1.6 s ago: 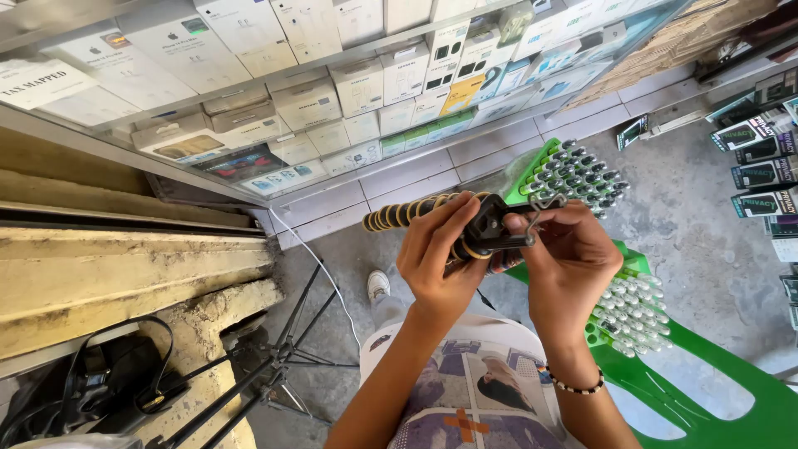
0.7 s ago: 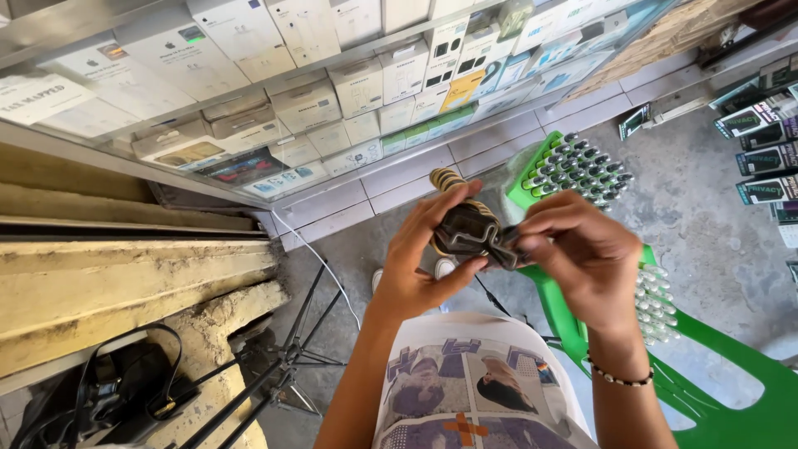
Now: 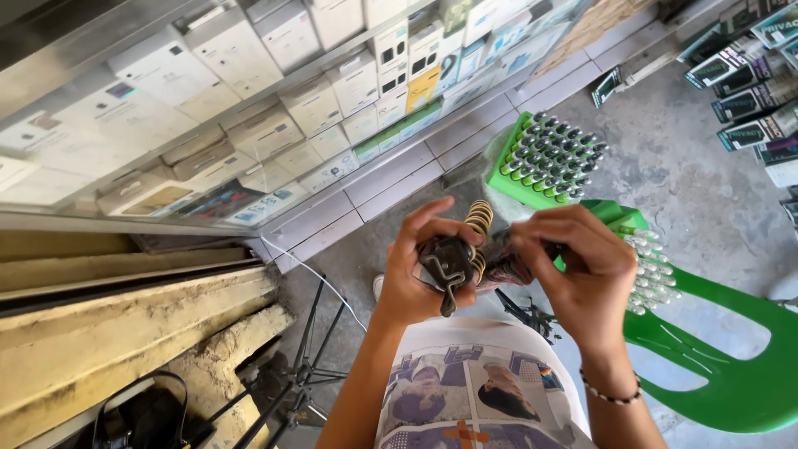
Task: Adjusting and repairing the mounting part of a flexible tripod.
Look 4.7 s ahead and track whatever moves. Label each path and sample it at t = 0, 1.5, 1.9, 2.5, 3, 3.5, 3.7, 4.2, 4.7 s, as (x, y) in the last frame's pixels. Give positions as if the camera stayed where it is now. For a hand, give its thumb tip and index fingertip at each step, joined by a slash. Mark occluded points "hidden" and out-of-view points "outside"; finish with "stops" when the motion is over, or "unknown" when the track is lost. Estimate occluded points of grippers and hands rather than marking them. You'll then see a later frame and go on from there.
black and yellow flexible tripod: (456, 249) (500, 233) (508, 248) (501, 251) (501, 255) (516, 254) (531, 258) (522, 263) (473, 239)
striped multicolored cloth: (505, 264) (565, 274) (536, 310) (553, 222) hidden hidden hidden (574, 218) (504, 282)
left hand: (483, 281)/(453, 202) (522, 266)/(458, 166) (534, 267)/(468, 171) (521, 282)/(467, 188) (520, 263)/(465, 208) (531, 269)/(487, 193) (556, 301)/(537, 187) (556, 294)/(543, 247) (503, 250)/(476, 218)
right hand: (515, 237)/(516, 236) (572, 266)/(567, 258) (524, 281)/(526, 221) (528, 282)/(516, 262) (528, 270)/(530, 247) (540, 264)/(556, 255) (549, 267)/(542, 252) (532, 279)/(518, 253) (537, 275)/(548, 257)

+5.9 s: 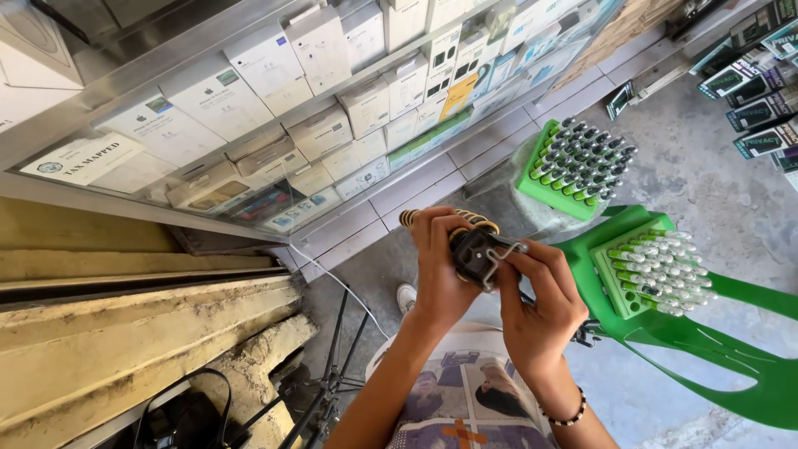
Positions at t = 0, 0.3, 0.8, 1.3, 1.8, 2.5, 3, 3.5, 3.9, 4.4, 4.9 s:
black and yellow flexible tripod: (464, 239) (461, 236) (500, 231) (534, 220) (564, 206) (562, 221) (538, 234) (506, 236) (505, 235) (512, 244) (505, 246)
striped multicolored cloth: hidden hidden (535, 276) hidden hidden (625, 234) (594, 250) (560, 271) (530, 294) (564, 234) (539, 229)
left hand: (495, 260)/(469, 227) (481, 252)/(466, 225) (524, 244)/(499, 218) (552, 227)/(533, 203) (573, 216)/(556, 192) (606, 231)/(564, 209) (581, 264)/(544, 221) (550, 273)/(520, 228) (540, 272)/(518, 230) (559, 280)/(520, 237) (514, 274)/(507, 242)
right hand: (502, 264)/(507, 257) (486, 284)/(485, 271) (535, 253)/(541, 237) (541, 266)/(540, 249) (575, 239)/(571, 244) (571, 246)/(582, 210) (547, 256)/(558, 230) (516, 269)/(532, 248) (514, 269)/(531, 250) (517, 270)/(555, 260) (500, 256)/(546, 261)

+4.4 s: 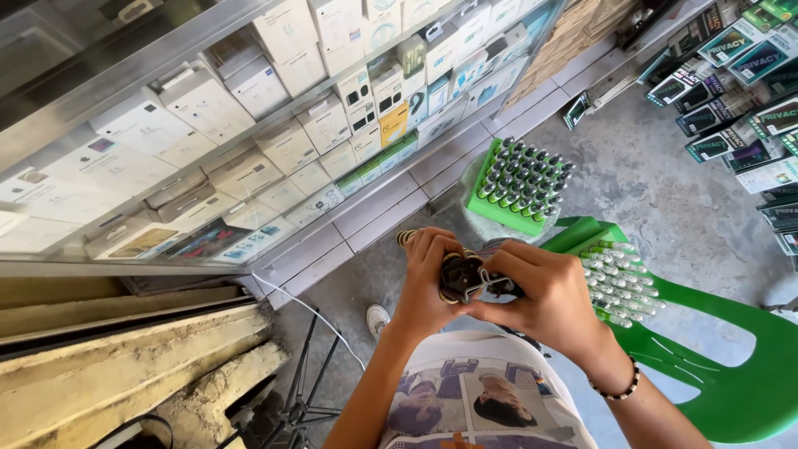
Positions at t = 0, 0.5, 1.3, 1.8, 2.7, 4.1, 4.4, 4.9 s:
black and yellow flexible tripod: (451, 268) (444, 271) (438, 262) (437, 265) (438, 263) (456, 261) (486, 255) (492, 255)
striped multicolored cloth: (496, 256) (474, 252) (478, 276) (474, 281) (474, 278) hidden (496, 198) (520, 205)
left hand: (498, 300)/(462, 259) (450, 300)/(450, 264) (441, 295)/(443, 256) (460, 279)/(440, 261) (449, 288)/(438, 260) (469, 267)/(450, 247) (501, 260)/(482, 239) (520, 267)/(497, 240)
right hand: (455, 295)/(490, 281) (439, 282)/(483, 284) (432, 289)/(472, 270) (431, 295)/(464, 269) (434, 290)/(462, 266) (460, 290)/(439, 262) (487, 275)/(473, 264) (493, 277)/(482, 270)

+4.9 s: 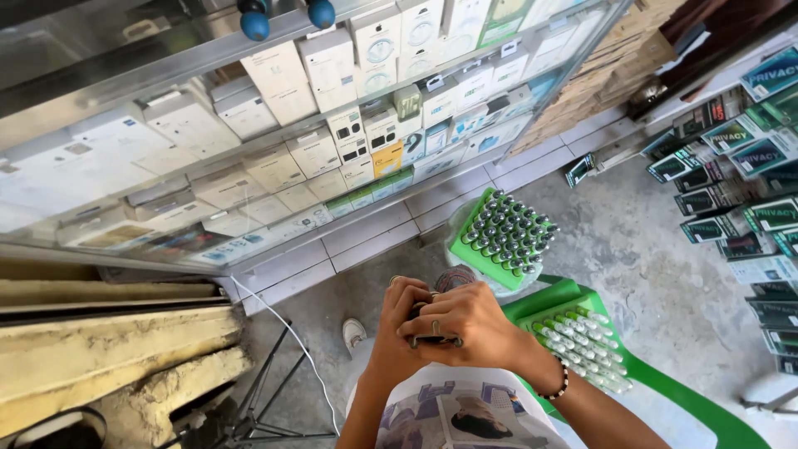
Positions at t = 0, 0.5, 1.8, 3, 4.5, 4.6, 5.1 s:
black and yellow flexible tripod: (424, 322) (347, 316) (347, 311) outside outside outside outside
striped multicolored cloth: (455, 278) (365, 278) (517, 279) outside outside outside outside
left hand: (452, 336)/(434, 306) (376, 325)/(361, 300) (385, 296)/(343, 294) outside outside outside outside
right hand: (419, 346)/(407, 338) (339, 344)/(327, 334) (641, 199)/(646, 234) outside outside outside outside

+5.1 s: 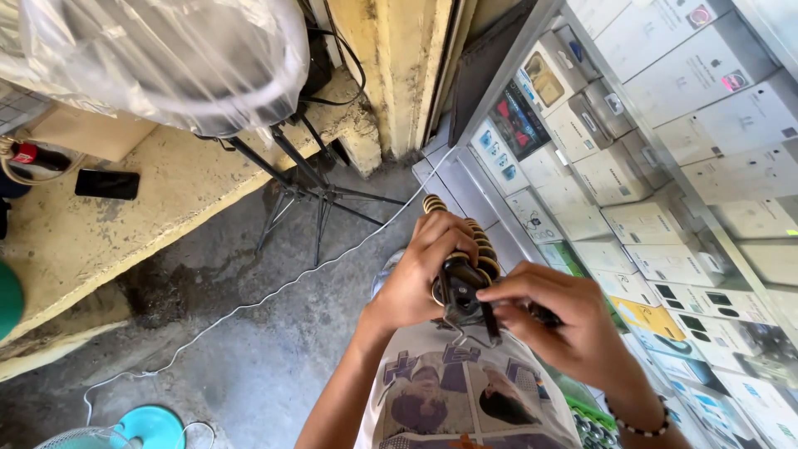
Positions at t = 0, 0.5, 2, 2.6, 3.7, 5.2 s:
black and yellow flexible tripod: (463, 267) (470, 303) (483, 315) (487, 333) (510, 333) (534, 310)
striped multicolored cloth: (539, 312) (523, 363) hidden (528, 345) (542, 344) hidden
left hand: (475, 292)/(471, 259) (496, 326)/(481, 301) (505, 345)/(500, 307) (502, 337)/(504, 317) (521, 340)/(527, 324) (548, 332)/(544, 308)
right hand: (493, 315)/(483, 298) (567, 393)/(578, 332) (508, 356)/(511, 346) (495, 339)/(494, 327) (541, 310)/(550, 304) (554, 371)/(566, 364)

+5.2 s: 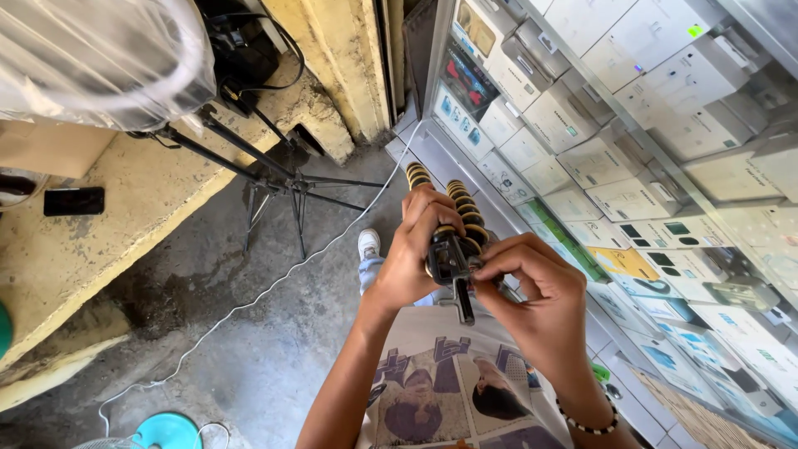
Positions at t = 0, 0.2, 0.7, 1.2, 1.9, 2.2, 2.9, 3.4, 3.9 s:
black and yellow flexible tripod: (449, 237) (450, 237) (459, 242) (462, 237) (367, 262) (284, 289) (120, 353) (185, 329) (252, 311)
striped multicolored cloth: hidden hidden hidden (529, 217) hidden hidden (127, 303) (246, 355) (269, 267)
left hand: (471, 259)/(457, 233) (485, 259)/(457, 230) (481, 252)/(465, 232) (496, 247)/(472, 231) (398, 268)/(366, 248) (326, 283)/(286, 274) (154, 341)/(106, 353) (217, 318)/(171, 333) (277, 318)/(251, 312)
right hand: (474, 292)/(479, 281) (481, 288)/(495, 284) (486, 259)/(498, 257) (492, 276)/(506, 259) (404, 287)/(392, 275) (326, 300)/(303, 285) (173, 372)/(156, 358) (226, 367)/(225, 351) (284, 345)/(283, 335)

